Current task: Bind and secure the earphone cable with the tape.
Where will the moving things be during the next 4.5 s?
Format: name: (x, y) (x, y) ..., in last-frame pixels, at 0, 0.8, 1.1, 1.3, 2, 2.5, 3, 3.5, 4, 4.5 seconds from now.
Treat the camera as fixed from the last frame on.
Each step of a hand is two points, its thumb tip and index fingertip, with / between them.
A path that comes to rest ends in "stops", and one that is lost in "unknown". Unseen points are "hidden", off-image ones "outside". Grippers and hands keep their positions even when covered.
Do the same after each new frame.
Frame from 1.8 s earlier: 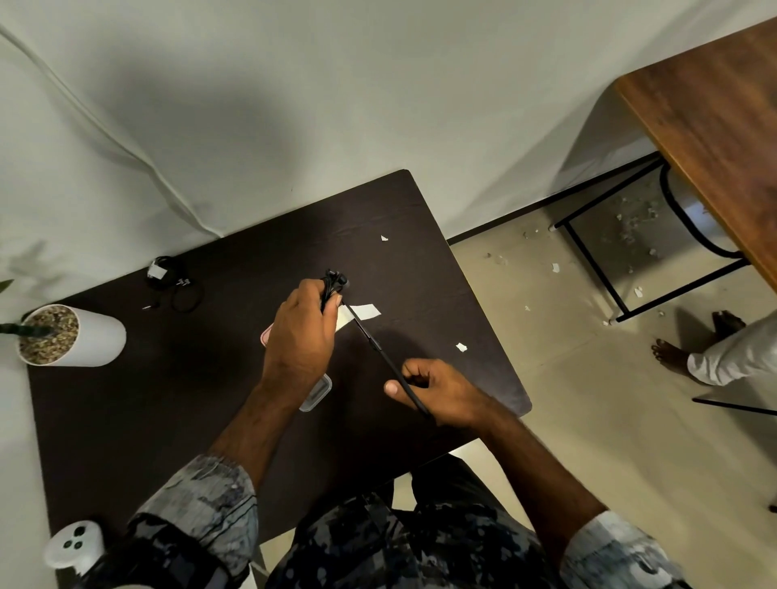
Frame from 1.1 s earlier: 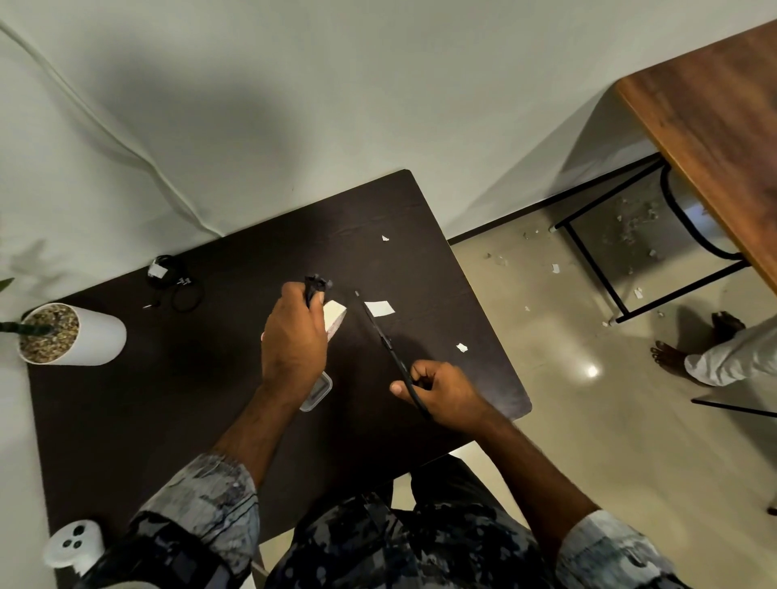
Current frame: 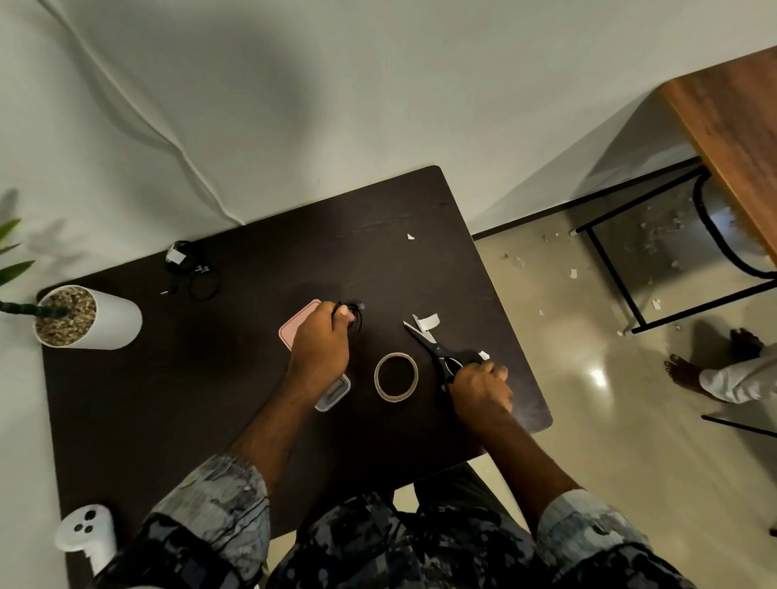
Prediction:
black-handled scissors: (444, 357) (439, 344) (435, 345) (458, 378) stops
cut piece of white tape: (429, 322) (419, 311) (418, 320) (420, 318) (421, 315) (393, 281) (398, 331) (415, 337) stops
coiled black earphone cable: (350, 315) (352, 313) (351, 313) (352, 316) (351, 320) (359, 308) (385, 325) (401, 342) (410, 354) (413, 354)
left hand: (340, 304)/(350, 320) (342, 303)/(355, 319) (343, 302)/(352, 320) (344, 303)/(353, 320) (340, 307)/(353, 322) (344, 300)/(359, 315) (381, 318)/(387, 336) (398, 329)/(398, 340) (407, 333)/(406, 348) (409, 335)/(404, 351)
right hand: (453, 390)/(479, 374) (459, 372)/(477, 352) (468, 367)/(476, 353) (443, 344)/(451, 339) (431, 309)/(432, 312) (393, 291)/(392, 286) (396, 336)/(404, 329) (418, 339)/(420, 331) stops

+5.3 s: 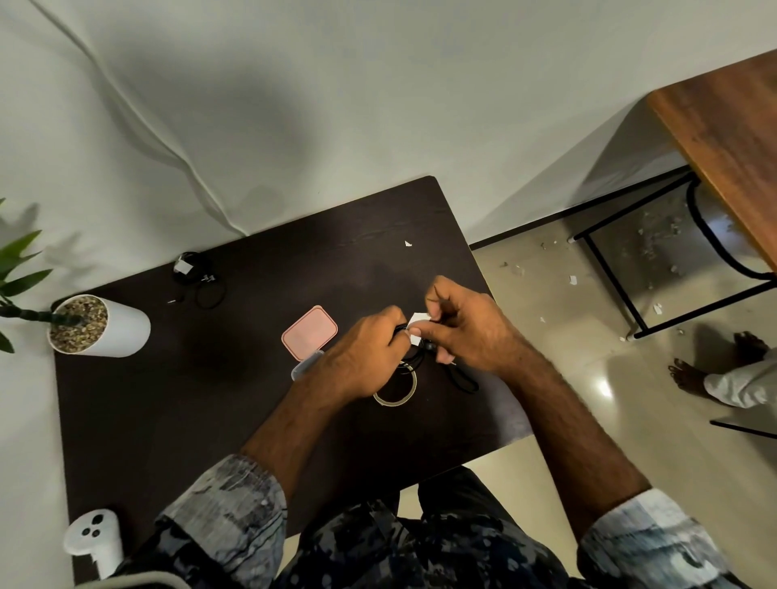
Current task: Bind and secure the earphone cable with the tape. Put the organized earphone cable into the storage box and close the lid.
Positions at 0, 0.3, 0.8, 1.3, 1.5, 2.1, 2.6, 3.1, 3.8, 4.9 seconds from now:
cut piece of white tape: (418, 327) (411, 325) (408, 327) (412, 329) (409, 333) (404, 335) (402, 322) (379, 314) (330, 367) (332, 369)
coiled black earphone cable: (414, 345) (413, 344) (409, 339) (413, 340) (412, 342) (404, 341) (396, 338) (377, 339) (324, 380) (320, 375)
small clear storage box: (307, 366) (307, 366) (307, 366) (307, 366) (307, 366) (307, 366) (307, 366) (307, 366) (307, 366) (297, 378)
left hand: (409, 328)/(406, 336) (405, 324)/(402, 334) (401, 325)/(395, 322) (402, 329)/(397, 324) (402, 330)/(396, 328) (396, 333)/(398, 337) (378, 304)/(392, 324) (354, 317)/(370, 323) (302, 362)/(310, 362) (295, 372)/(298, 361)
right hand: (419, 327)/(434, 316) (417, 326)/(417, 318) (409, 333)/(407, 329) (414, 335)/(416, 340) (409, 336)/(409, 339) (401, 347)/(402, 340) (400, 332)/(397, 328) (385, 305)/(382, 305) (338, 374)/(336, 363) (333, 394)/(339, 384)

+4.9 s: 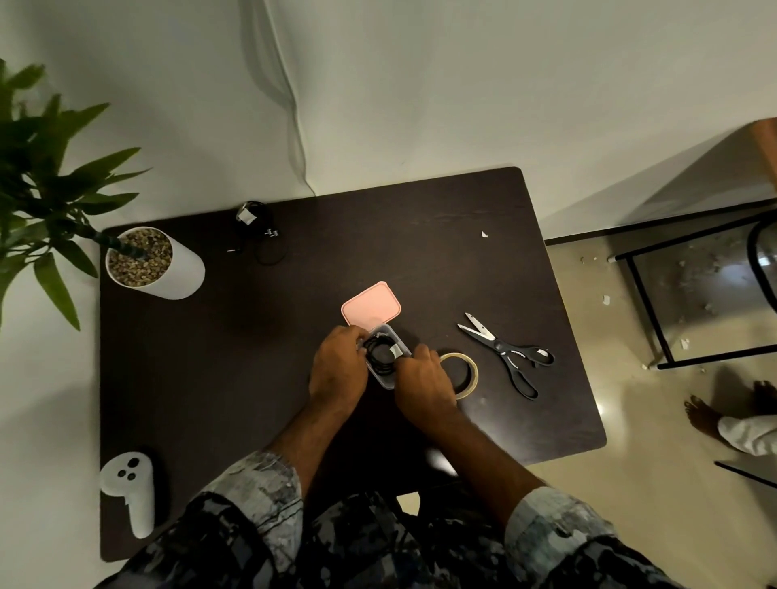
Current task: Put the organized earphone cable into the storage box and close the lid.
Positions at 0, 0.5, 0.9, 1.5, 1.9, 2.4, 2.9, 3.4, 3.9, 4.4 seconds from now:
pink box lid: (371, 307) (374, 306) (369, 300) (397, 319) (397, 348) (386, 350) (380, 345) (380, 346) stops
left hand: (361, 347)/(364, 337) (362, 316)/(349, 296) (365, 308)/(347, 301) (396, 343)/(392, 328) (354, 346)/(350, 340) (368, 354)/(364, 351) (368, 354)/(359, 349) (372, 353)/(354, 341) (371, 352)/(346, 329) (364, 342)/(354, 335)
right hand: (398, 377)/(402, 367) (405, 359)/(401, 359) (404, 354)/(399, 355) (402, 312)/(396, 326) (416, 335)/(415, 330) (400, 329)/(400, 328) (395, 331)/(395, 328) (397, 328)/(394, 324) (394, 325)/(386, 314) (391, 317)/(387, 318)

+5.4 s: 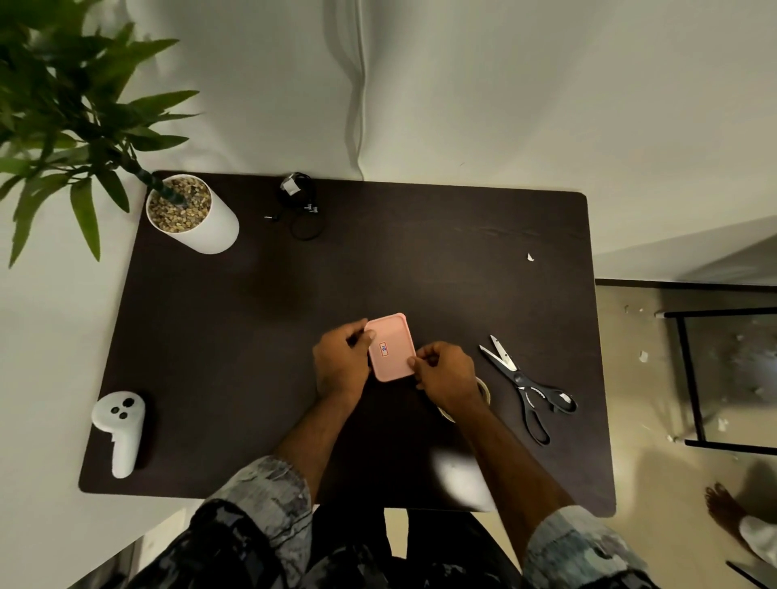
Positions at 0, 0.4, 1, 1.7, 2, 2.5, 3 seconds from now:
black-handled scissors: (522, 384) (522, 384) (522, 384) (522, 384) (522, 384) (528, 385) (549, 333)
roll of masking tape: (465, 398) (465, 398) (465, 398) (465, 398) (465, 398) (486, 406) (511, 321)
small clear storage box: (390, 350) (392, 347) (381, 336) (343, 304) stops
pink box lid: (391, 346) (392, 343) (381, 332) (342, 301) stops
left hand: (369, 332)/(360, 322) (389, 373)/(375, 371) (373, 356)/(362, 356) (335, 322)/(318, 322) (407, 324)/(393, 308) (478, 447)/(481, 371) (493, 356)/(487, 305)
right hand: (411, 360)/(417, 361) (412, 361)/(417, 363) (399, 350)/(406, 347) (385, 322)/(392, 322) (462, 343)/(470, 343) (523, 394)/(532, 374) (545, 343)/(554, 332)

